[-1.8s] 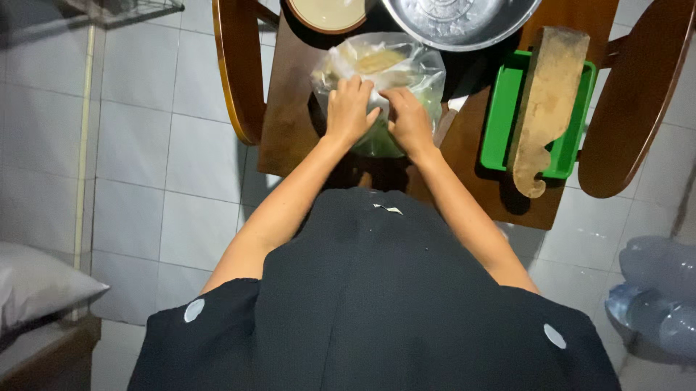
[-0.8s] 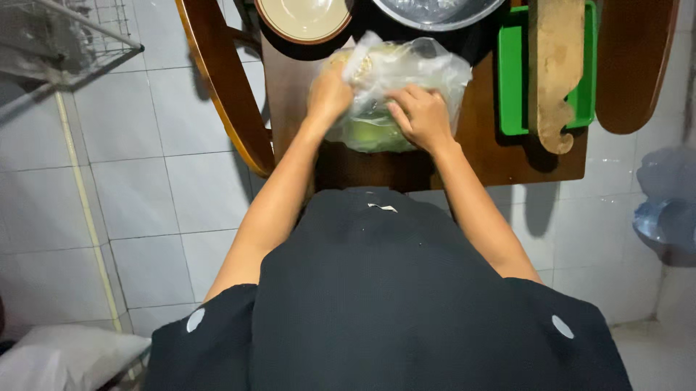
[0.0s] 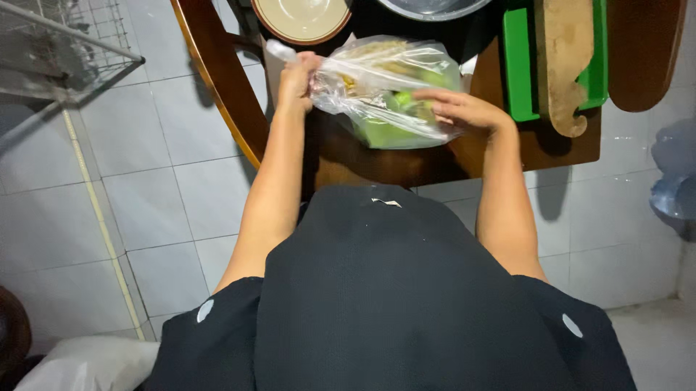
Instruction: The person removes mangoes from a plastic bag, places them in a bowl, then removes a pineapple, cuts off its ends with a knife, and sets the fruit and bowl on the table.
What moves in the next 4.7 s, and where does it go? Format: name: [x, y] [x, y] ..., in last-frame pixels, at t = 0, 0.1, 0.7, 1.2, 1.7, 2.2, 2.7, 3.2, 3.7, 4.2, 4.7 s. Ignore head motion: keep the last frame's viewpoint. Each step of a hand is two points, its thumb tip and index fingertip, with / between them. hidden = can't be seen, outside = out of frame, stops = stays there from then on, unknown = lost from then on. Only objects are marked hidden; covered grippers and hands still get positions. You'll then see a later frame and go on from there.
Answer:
clear plastic bag: [386, 93] [390, 91] [392, 96] [410, 95] [406, 99] [389, 100] stops
green mango: hidden [433, 82] [433, 82] [433, 82] [433, 82] [456, 91] [480, 100] [483, 34] outside outside outside
left hand: [326, 60]/[324, 53] [325, 67]/[307, 58] [371, 133]/[368, 129] [398, 133]/[411, 74] [400, 114]/[417, 96] [401, 109]/[406, 97] [480, 113]/[467, 86] [471, 38]/[461, 32] outside outside [441, 75]/[445, 82]
right hand: [430, 112]/[416, 110] [428, 99]/[418, 79] [454, 71]/[467, 36] [422, 108]/[427, 86] [448, 118]/[445, 106] [473, 125]/[464, 117] [511, 112]/[511, 83] [496, 55]/[513, 15] outside outside [471, 54]/[465, 50]

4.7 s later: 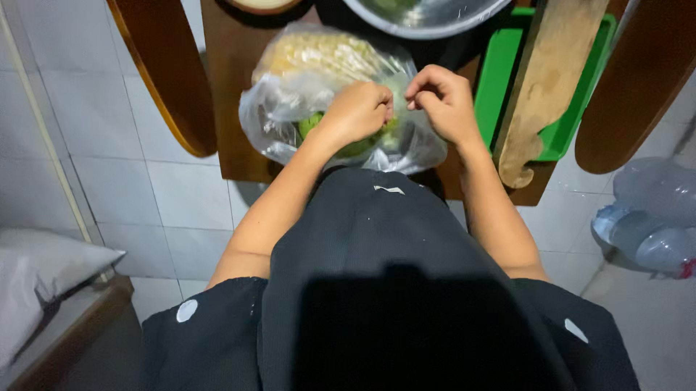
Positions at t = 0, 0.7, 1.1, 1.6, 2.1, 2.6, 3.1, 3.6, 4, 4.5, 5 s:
clear plastic bag: [337, 103] [339, 113] [339, 123] [339, 110] [339, 110] [339, 110] [339, 110] [339, 110] [338, 107] [348, 97] [355, 103]
yellow-green spotted mango: [389, 125] [388, 117] [393, 136] [412, 118] [422, 68] [422, 7] outside stops
green mango: [357, 143] [357, 143] [357, 143] [357, 143] [357, 143] [357, 143] hidden hidden hidden [382, 116] [370, 136]
left hand: [381, 109]/[385, 116] [390, 140]/[378, 114] [394, 160]/[391, 130] [417, 156]/[410, 121] [431, 94]/[405, 60] [408, 10]/outside [408, 19]/outside [414, 45]/outside [396, 133]/[386, 139] [373, 124]/[378, 102] [359, 138]/[369, 117]
right hand: [421, 93]/[414, 88] [406, 154]/[406, 125] [418, 159]/[417, 130] [410, 174]/[436, 137] [419, 112]/[456, 68] [410, 15]/outside [417, 27]/outside [418, 59]/[446, 14] [429, 128]/[423, 121] [384, 142]/[384, 111] [392, 154]/[395, 121]

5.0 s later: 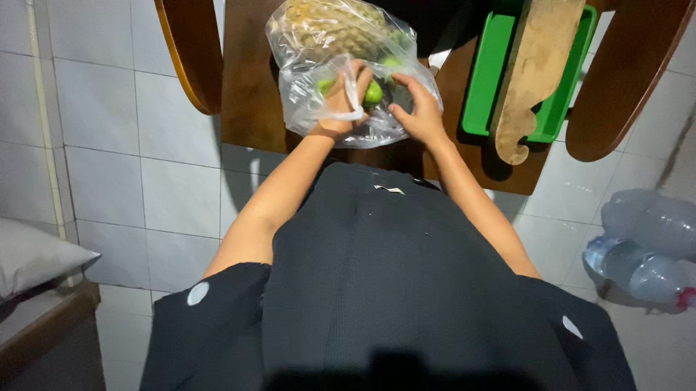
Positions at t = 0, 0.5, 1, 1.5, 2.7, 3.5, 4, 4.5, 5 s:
green mango: [371, 92] [414, 58] [426, 3] outside outside stops
green mango: [390, 65] hidden hidden hidden hidden [408, 81] [399, 88] [429, 77] [450, 13]
left hand: [360, 99]/[371, 74] [413, 69]/[410, 47] [422, 9]/outside outside outside [389, 86]/[404, 69] [390, 100]/[399, 74] [423, 100]/[421, 53] [438, 38]/outside
right hand: [392, 111]/[396, 74] [414, 92]/[435, 49] [422, 19]/outside outside [434, 14]/outside [418, 106]/[423, 77] [420, 101]/[423, 76] [431, 95]/[442, 65] [439, 53]/[465, 1]

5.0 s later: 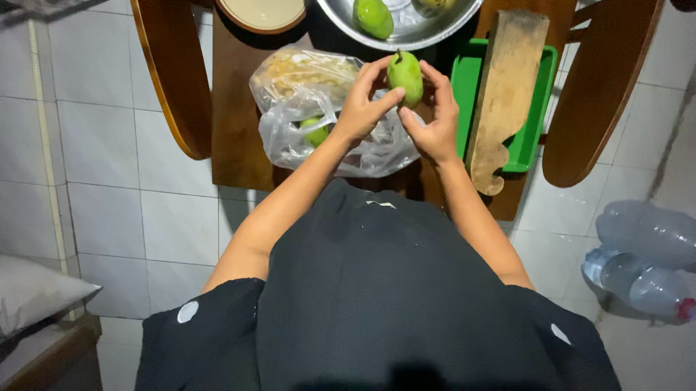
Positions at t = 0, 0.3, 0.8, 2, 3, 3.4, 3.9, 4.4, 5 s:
green mango: [405, 79] [413, 20] [411, 15] hidden hidden hidden outside stops
green mango: [315, 131] [315, 131] hidden hidden [377, 135] [409, 118] [400, 31] [390, 33] [392, 24]
left hand: [401, 93]/[397, 55] [400, 42]/[387, 7] [403, 39]/[403, 19] [330, 133]/[334, 128] [375, 150]/[360, 126] [386, 132]/[397, 111] [387, 43]/[377, 2] [376, 46]/[384, 21] [356, 77]/[368, 53]
right hand: [401, 110]/[420, 66] [415, 33]/outside [407, 32]/outside [342, 128]/[338, 121] [372, 156]/[382, 131] [396, 139]/[419, 108] [396, 41]/outside [390, 38]/[400, 16] [380, 101]/[377, 84]

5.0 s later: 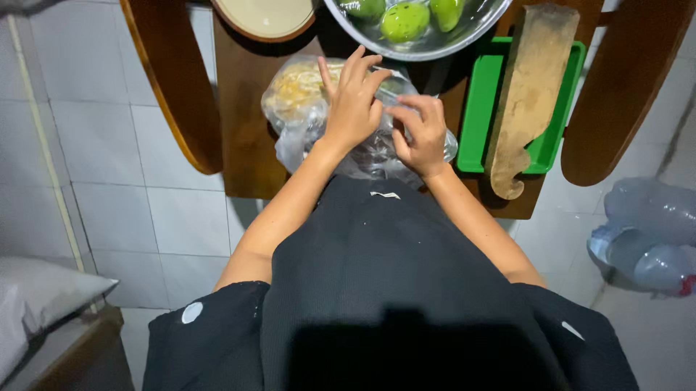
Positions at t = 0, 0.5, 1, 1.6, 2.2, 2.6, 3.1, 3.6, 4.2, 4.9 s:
clear plastic bag: [353, 122] [363, 113] [364, 140] [374, 148] [345, 154] [348, 172] [363, 154] [369, 158] [353, 129] [310, 113]
pineapple: [310, 88] [328, 87] [356, 144] [354, 157] [334, 191] [334, 193] [353, 198] [412, 173] [433, 172] [428, 175]
left hand: [373, 97]/[386, 72] [362, 104]/[356, 51] [341, 123]/[338, 110] [356, 158]/[345, 131] [309, 110]/[320, 109] [307, 159]/[317, 151] [337, 134]/[340, 126] [330, 139]/[322, 111] [303, 112]/[328, 105] [310, 150]/[317, 116]
right hand: [399, 121]/[396, 106] [389, 134]/[385, 102] [368, 175]/[372, 154] [358, 148]/[378, 139] [326, 186]/[368, 163] [328, 191]/[366, 158] [348, 190]/[399, 171] [405, 178]/[462, 164] [457, 170]/[497, 163] [471, 175]/[468, 146]

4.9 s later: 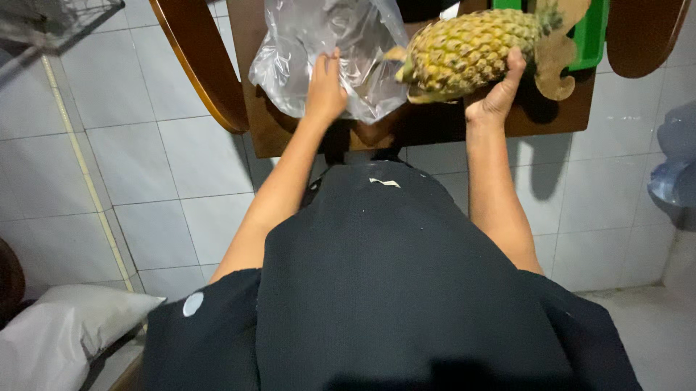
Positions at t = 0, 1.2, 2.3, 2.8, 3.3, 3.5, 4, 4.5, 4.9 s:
clear plastic bag: [328, 56] [313, 48] [338, 67] [357, 70] [329, 73] [329, 83] [331, 87] [302, 68] [312, 75]
pineapple: [470, 54] [438, 72] [429, 74] stops
left hand: [335, 83]/[337, 38] [400, 51]/[396, 33] [287, 63]/[290, 56] [245, 58]/[265, 52] [240, 37]/[258, 32] [248, 62]/[238, 63] [296, 70]/[297, 68] [238, 56]/[227, 44] [287, 117]/[298, 97]
right hand: [517, 59]/[504, 40] [441, 53]/[458, 23] [401, 38]/[397, 42] [473, 49]/[466, 37] [353, 87]/[345, 67] [357, 74]/[347, 47] [359, 80]/[354, 67] [377, 49]/[378, 17] [363, 27]/[370, 9]

